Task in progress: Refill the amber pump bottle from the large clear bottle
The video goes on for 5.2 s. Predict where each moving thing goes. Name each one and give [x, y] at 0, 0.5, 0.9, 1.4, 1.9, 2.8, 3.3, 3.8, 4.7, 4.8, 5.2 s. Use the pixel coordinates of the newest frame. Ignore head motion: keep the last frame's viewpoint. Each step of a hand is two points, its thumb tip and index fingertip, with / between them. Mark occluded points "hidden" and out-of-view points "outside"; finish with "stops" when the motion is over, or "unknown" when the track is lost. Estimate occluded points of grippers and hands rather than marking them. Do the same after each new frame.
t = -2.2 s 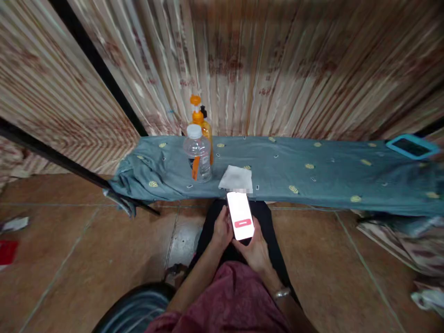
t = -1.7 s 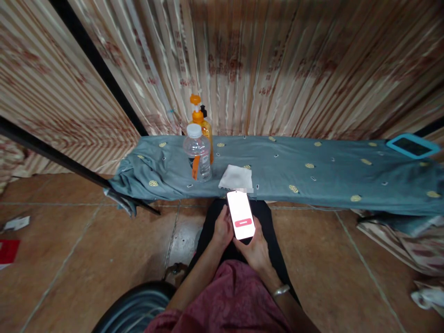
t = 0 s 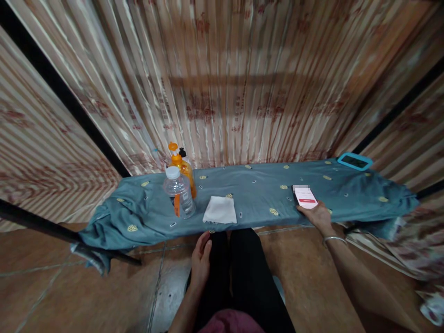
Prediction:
large clear plastic bottle: [180, 195] [180, 195] [180, 195] [180, 195] [190, 200] stops
white bottle cap: [173, 172] [173, 172] [173, 172] [174, 175] [185, 179] hidden hidden hidden [177, 179] stops
left hand: [211, 240]/[209, 233] [216, 245]/[210, 235] [198, 231]/[180, 219] [190, 195]/[164, 181] [198, 201]/[178, 185] [192, 189]/[186, 186] [189, 187]/[183, 183] [193, 188]/[187, 184] stops

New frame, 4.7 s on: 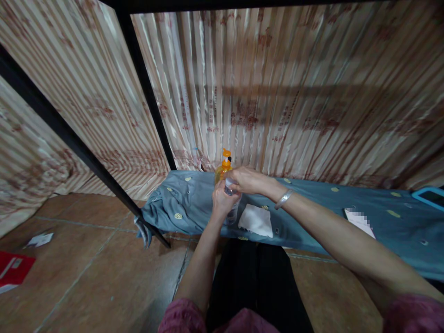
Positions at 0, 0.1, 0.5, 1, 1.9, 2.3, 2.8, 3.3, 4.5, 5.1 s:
white bottle cap: [230, 181] [230, 181] [230, 181] [230, 181] [296, 215] [316, 225] stops
amber bottle: [221, 176] [221, 176] [221, 176] [221, 176] [221, 176] [221, 176] [221, 176] [221, 176] [232, 175] [261, 192]
orange pump head with tube: [226, 160] [226, 160] [226, 160] [226, 160] hidden hidden hidden hidden [238, 156] [272, 162]

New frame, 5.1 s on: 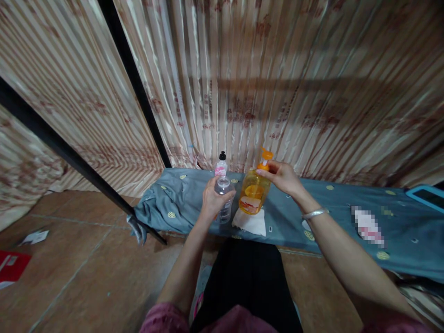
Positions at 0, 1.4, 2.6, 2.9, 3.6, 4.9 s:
amber bottle: [254, 191] [260, 205] stops
orange pump head with tube: [265, 162] [268, 181] [266, 183] [268, 183] [267, 183] [279, 166]
left hand: [232, 191]/[223, 177] [267, 202]/[260, 186] [267, 201]/[260, 186] [267, 201]/[260, 187] [267, 202]/[260, 186] [272, 203]/[260, 188]
right hand: [254, 171]/[258, 173] [256, 188]/[265, 182] [257, 189]/[258, 180] [256, 187]/[264, 182] [259, 190]/[261, 181] [266, 176]/[270, 168]

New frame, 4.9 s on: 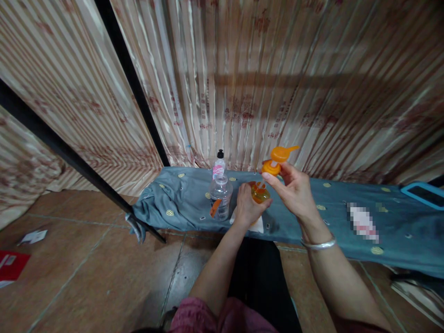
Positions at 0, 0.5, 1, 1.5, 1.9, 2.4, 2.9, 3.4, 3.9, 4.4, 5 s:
large clear plastic bottle: [221, 198] [221, 198] [221, 198] [221, 198] [221, 198] [221, 198] [221, 198] [220, 196] [220, 209] [265, 250] [294, 255]
orange pump head with tube: [275, 163] [291, 161] [341, 177] [373, 187] [318, 209] stops
left hand: [269, 200]/[257, 185] [269, 200]/[257, 184] [268, 199]/[257, 184] [268, 199]/[257, 183] [269, 201]/[258, 183] [269, 204]/[258, 181] [244, 226]/[233, 205] [231, 205]/[206, 184] [230, 217]/[215, 199] [285, 278]/[266, 240] [257, 208]/[245, 177]

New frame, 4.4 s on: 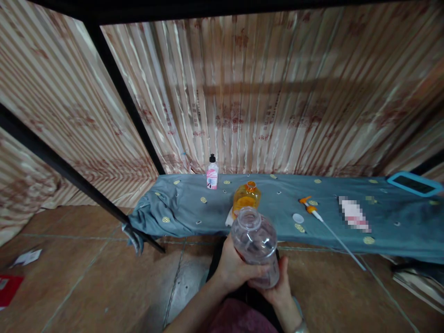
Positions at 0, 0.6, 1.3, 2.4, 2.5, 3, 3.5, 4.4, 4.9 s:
large clear plastic bottle: [256, 247] [286, 250] [290, 237] [297, 245] [298, 247] [300, 249] [299, 247] stops
left hand: [272, 270]/[257, 237] [248, 208]/[235, 179] [256, 207]/[251, 188] [262, 209]/[258, 191] [262, 209]/[259, 192] [263, 205]/[259, 194] [261, 201]/[259, 192] [264, 199]/[258, 190] [262, 198]/[256, 189]
right hand: [281, 257]/[261, 253] [314, 276]/[286, 257] [314, 259]/[301, 249] [324, 269]/[308, 258] [325, 270]/[308, 258] [331, 273]/[310, 262] [330, 278]/[308, 260] [333, 283]/[310, 252] [335, 283]/[309, 260]

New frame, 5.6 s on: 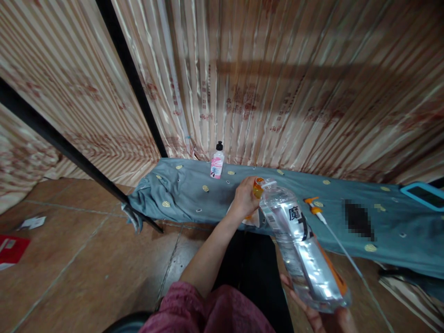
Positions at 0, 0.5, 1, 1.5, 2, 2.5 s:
right hand: [342, 296]/[317, 254] [339, 298]/[317, 255] [341, 296]/[318, 260] [343, 298]/[319, 258] [340, 299]/[318, 270] [342, 299]/[318, 265]

